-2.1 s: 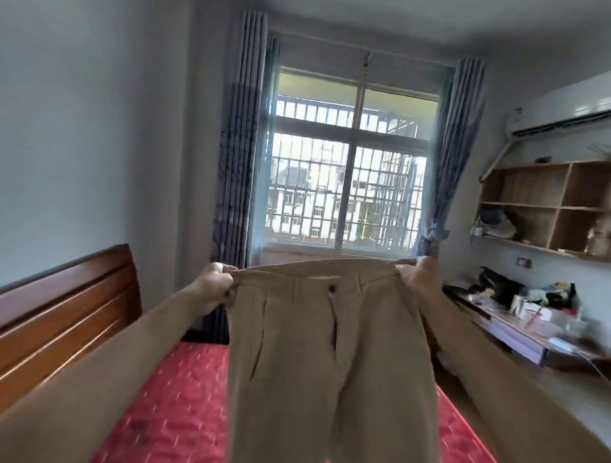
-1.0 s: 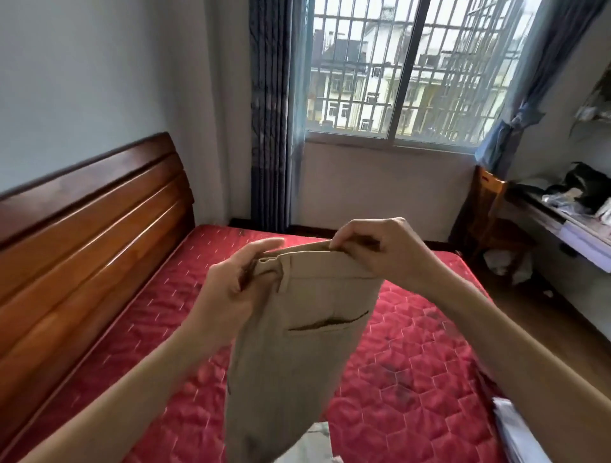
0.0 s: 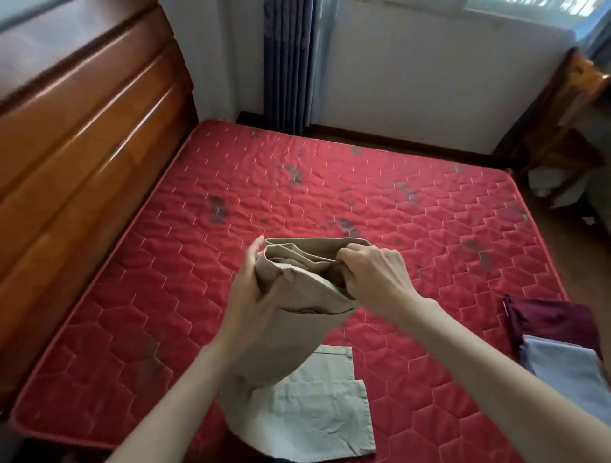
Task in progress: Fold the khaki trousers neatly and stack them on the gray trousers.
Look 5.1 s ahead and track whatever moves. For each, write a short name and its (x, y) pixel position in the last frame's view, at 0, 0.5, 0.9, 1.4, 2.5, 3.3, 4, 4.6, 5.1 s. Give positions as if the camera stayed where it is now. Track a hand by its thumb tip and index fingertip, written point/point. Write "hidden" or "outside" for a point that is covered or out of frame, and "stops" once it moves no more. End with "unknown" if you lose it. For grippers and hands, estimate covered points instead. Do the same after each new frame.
khaki trousers: (284, 348) (348, 270) (343, 300) (326, 271) outside outside outside outside outside
left hand: (296, 273)/(273, 235) (348, 181)/(353, 147) (366, 205)/(354, 142) (340, 129)/(325, 4) outside (610, 352)/(591, 308) (565, 315)/(580, 287) (460, 388)/(455, 379) outside
right hand: (339, 259)/(339, 260) (435, 106)/(432, 123) (459, 174)/(460, 185) (355, 152)/(371, 46) unknown

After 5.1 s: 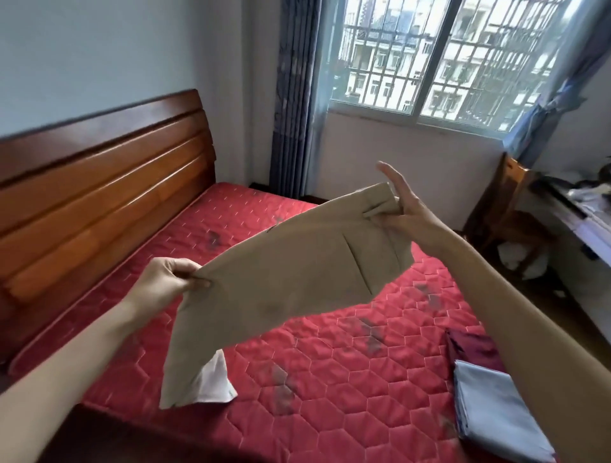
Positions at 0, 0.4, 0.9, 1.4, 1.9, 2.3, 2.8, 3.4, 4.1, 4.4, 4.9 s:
khaki trousers: (282, 282) (249, 289) (270, 340) (280, 296) (283, 306) (282, 307) (281, 312) (285, 313) (290, 309) (293, 307) (298, 304)
left hand: (209, 290)/(211, 280) (146, 299)/(150, 275) (243, 353)/(243, 347) (259, 309)/(259, 304) (267, 294)/(266, 299) (265, 294)/(268, 297) (267, 295)/(266, 305) (269, 293)/(268, 298) (279, 280)/(281, 284) (284, 286)/(282, 287) (292, 291)/(289, 284)
right hand: (373, 223)/(369, 176) (358, 183)/(353, 160) (316, 288)/(317, 285) (312, 254)/(315, 254) (308, 275)/(313, 272) (302, 314)/(305, 308) (305, 315)/(306, 309) (320, 314)/(320, 310) (319, 277)/(323, 283) (327, 278)/(328, 282) (289, 280)/(288, 273)

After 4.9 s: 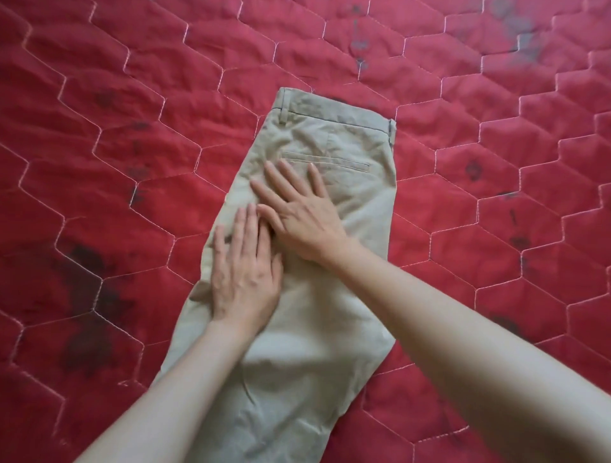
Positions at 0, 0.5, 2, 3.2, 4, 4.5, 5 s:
khaki trousers: (298, 291) (305, 283) (265, 351) (257, 381) (289, 312) (286, 315) (277, 356)
left hand: (275, 251)/(262, 217) (285, 287)/(284, 245) (181, 365)/(169, 363) (164, 426)/(164, 433) (261, 305)/(247, 263) (259, 308)/(247, 262) (272, 308)/(267, 262)
right hand: (262, 206)/(256, 175) (270, 194)/(268, 163) (230, 208)/(225, 183) (228, 207)/(225, 183) (237, 218)/(223, 188) (268, 228)/(274, 195) (393, 341)/(398, 309)

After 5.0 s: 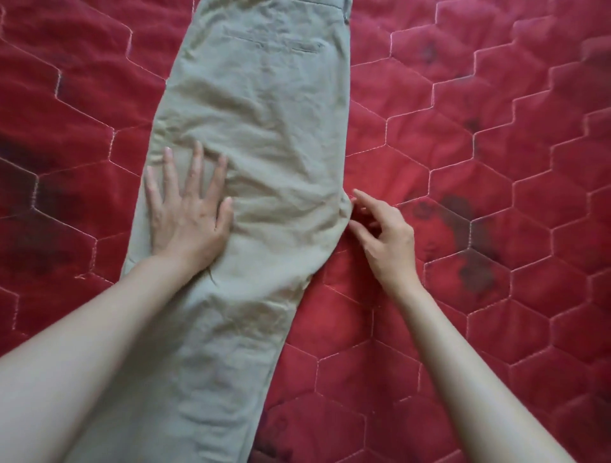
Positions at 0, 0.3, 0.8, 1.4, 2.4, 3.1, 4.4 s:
khaki trousers: (239, 243) (241, 242) (248, 228) (256, 194) (229, 259) (185, 351) (179, 410)
left hand: (228, 197)/(220, 153) (319, 152)/(323, 120) (323, 147)/(327, 114) (336, 105)/(341, 73) (183, 257)/(177, 213) outside/(70, 458) outside
right hand: (352, 222)/(355, 191) (343, 202)/(341, 196) (351, 212)/(344, 219) (347, 150)/(357, 129) (322, 194)/(344, 165) outside outside

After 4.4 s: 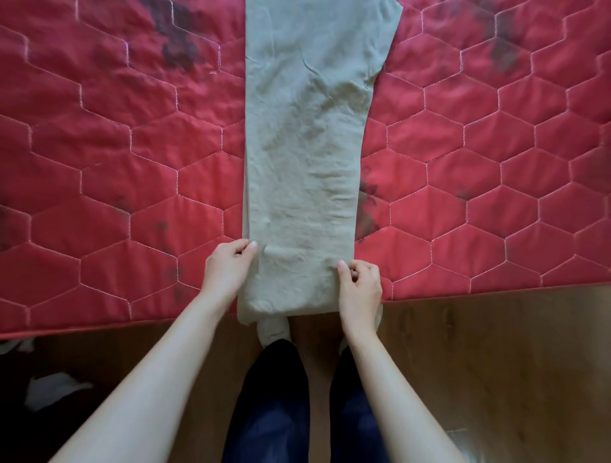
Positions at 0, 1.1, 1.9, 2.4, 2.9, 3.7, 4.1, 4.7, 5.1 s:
khaki trousers: (307, 124) (315, 140) (313, 114) (316, 98) (318, 34) (318, 52) (315, 37) (313, 21) (313, 35)
left hand: (254, 242)/(258, 257) (250, 279)/(247, 274) (294, 192)/(287, 164) (305, 57)/(300, 23) outside outside outside outside outside
right hand: (342, 262)/(341, 270) (366, 286)/(364, 282) (328, 181)/(339, 156) (357, 100)/(377, 74) (346, 7)/outside outside outside outside outside

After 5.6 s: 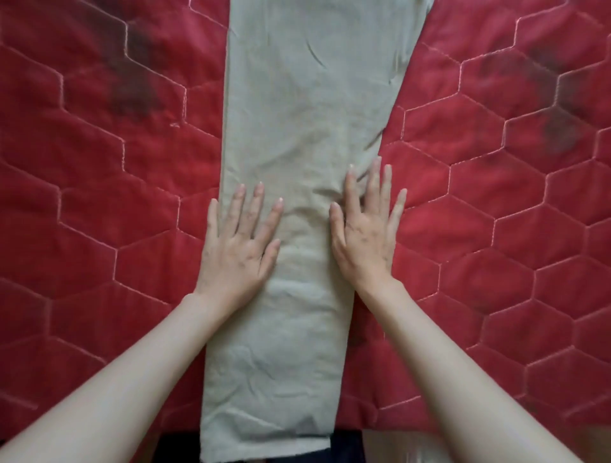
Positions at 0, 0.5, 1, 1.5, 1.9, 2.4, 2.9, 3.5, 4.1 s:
khaki trousers: (301, 181) (286, 261) (283, 289) (283, 294) (271, 335) hidden hidden hidden (323, 148)
left hand: (276, 239)/(278, 199) (236, 393)/(256, 359) (261, 362)/(266, 321) (207, 433)/(244, 415) outside unknown
right hand: (336, 203)/(351, 168) (299, 371)/(301, 335) (272, 358)/(285, 320) (316, 428)/(281, 408) outside unknown

